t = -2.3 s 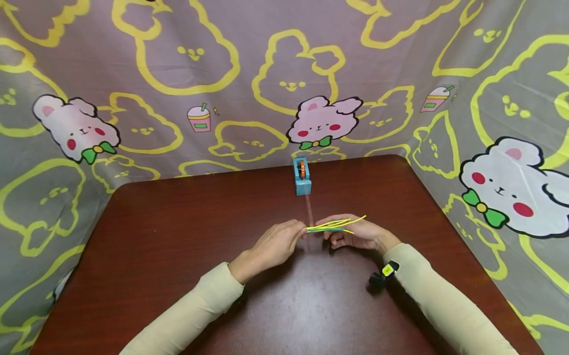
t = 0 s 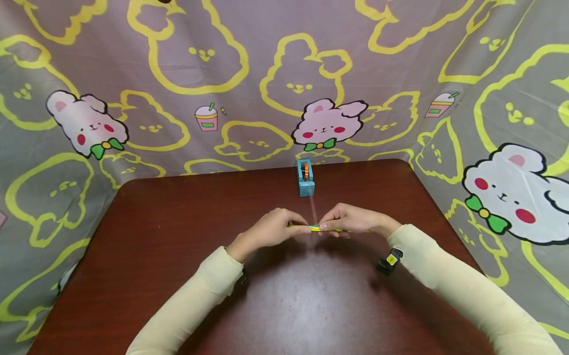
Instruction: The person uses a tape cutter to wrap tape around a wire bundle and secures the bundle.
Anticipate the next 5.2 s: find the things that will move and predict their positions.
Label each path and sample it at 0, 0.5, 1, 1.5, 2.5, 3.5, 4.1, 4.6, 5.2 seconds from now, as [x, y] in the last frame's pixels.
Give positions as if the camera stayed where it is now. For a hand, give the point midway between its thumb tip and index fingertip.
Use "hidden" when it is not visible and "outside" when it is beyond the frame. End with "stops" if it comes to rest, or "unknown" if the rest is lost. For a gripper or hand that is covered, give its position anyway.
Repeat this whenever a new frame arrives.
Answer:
left hand: [309, 231] [303, 222] [305, 231] [303, 234] [300, 231] [301, 230] [303, 228] [303, 224] [299, 215]
right hand: [322, 233] [318, 234] [317, 234] [316, 233] [317, 214] [318, 231] stops

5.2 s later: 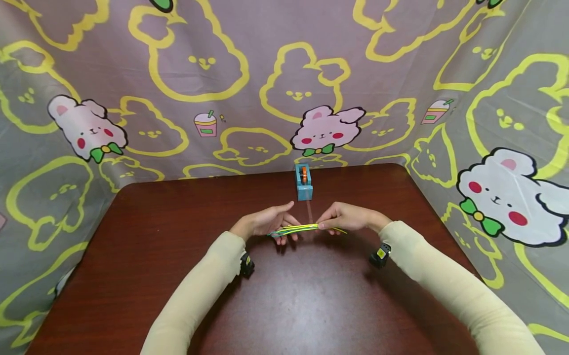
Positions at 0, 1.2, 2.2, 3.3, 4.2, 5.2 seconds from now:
left hand: [298, 218] [303, 234] [298, 228] [305, 223] [300, 206] [303, 222]
right hand: [319, 230] [318, 228] [319, 214] [323, 222] [323, 219] [320, 218]

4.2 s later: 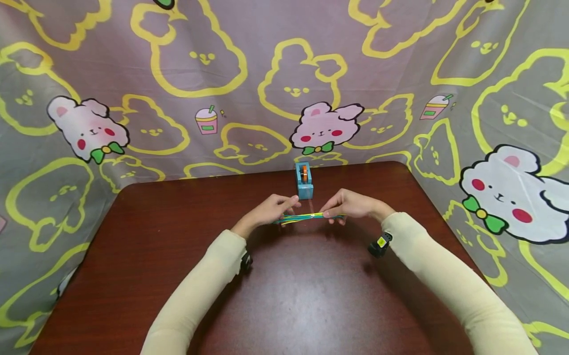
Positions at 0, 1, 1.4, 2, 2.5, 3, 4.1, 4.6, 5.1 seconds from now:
left hand: [299, 204] [302, 220] [301, 216] [299, 215] [299, 214] [300, 214] [299, 208] [290, 196] [299, 205]
right hand: [322, 217] [319, 216] [317, 210] [331, 190] [317, 206] stops

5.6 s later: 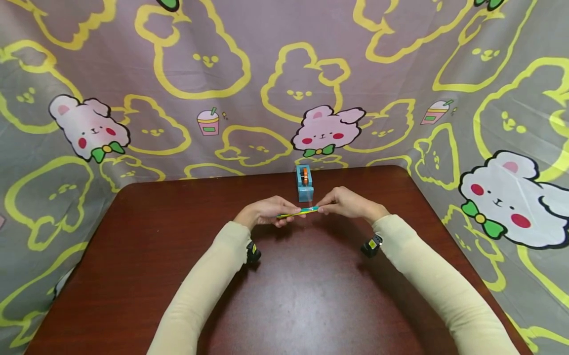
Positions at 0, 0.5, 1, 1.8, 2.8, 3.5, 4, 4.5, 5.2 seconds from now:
left hand: [302, 214] [299, 210] [297, 209] [297, 207] [299, 202] [298, 204] [295, 199] [293, 198] [297, 209]
right hand: [318, 212] [320, 191] [331, 187] [318, 198] [322, 204] stops

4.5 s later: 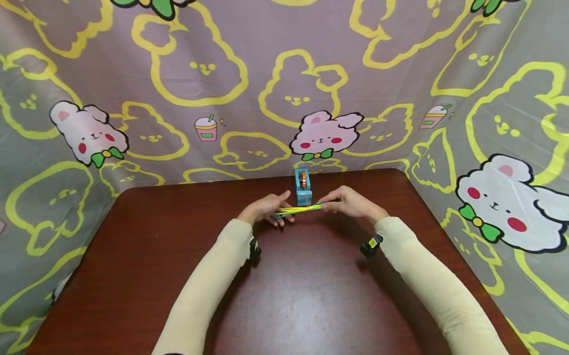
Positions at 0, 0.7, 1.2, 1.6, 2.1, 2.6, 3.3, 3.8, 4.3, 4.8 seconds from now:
right hand: [320, 207] [320, 208] [319, 204] [333, 184] [322, 197] [320, 192] [320, 191] [321, 203] [319, 205] [314, 208]

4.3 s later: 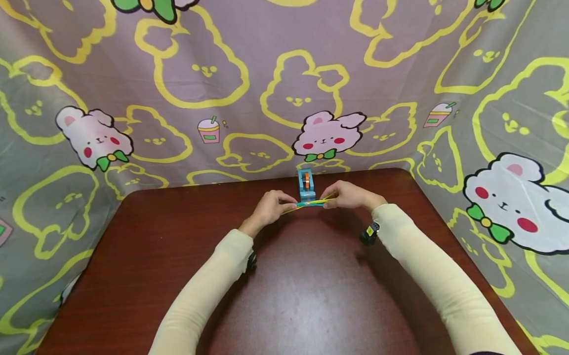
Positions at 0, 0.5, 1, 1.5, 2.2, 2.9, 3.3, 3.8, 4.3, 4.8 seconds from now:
right hand: [322, 206] [317, 209] [318, 209] [320, 206] [319, 202] [314, 206] [315, 202] [314, 203] [314, 202] [313, 198]

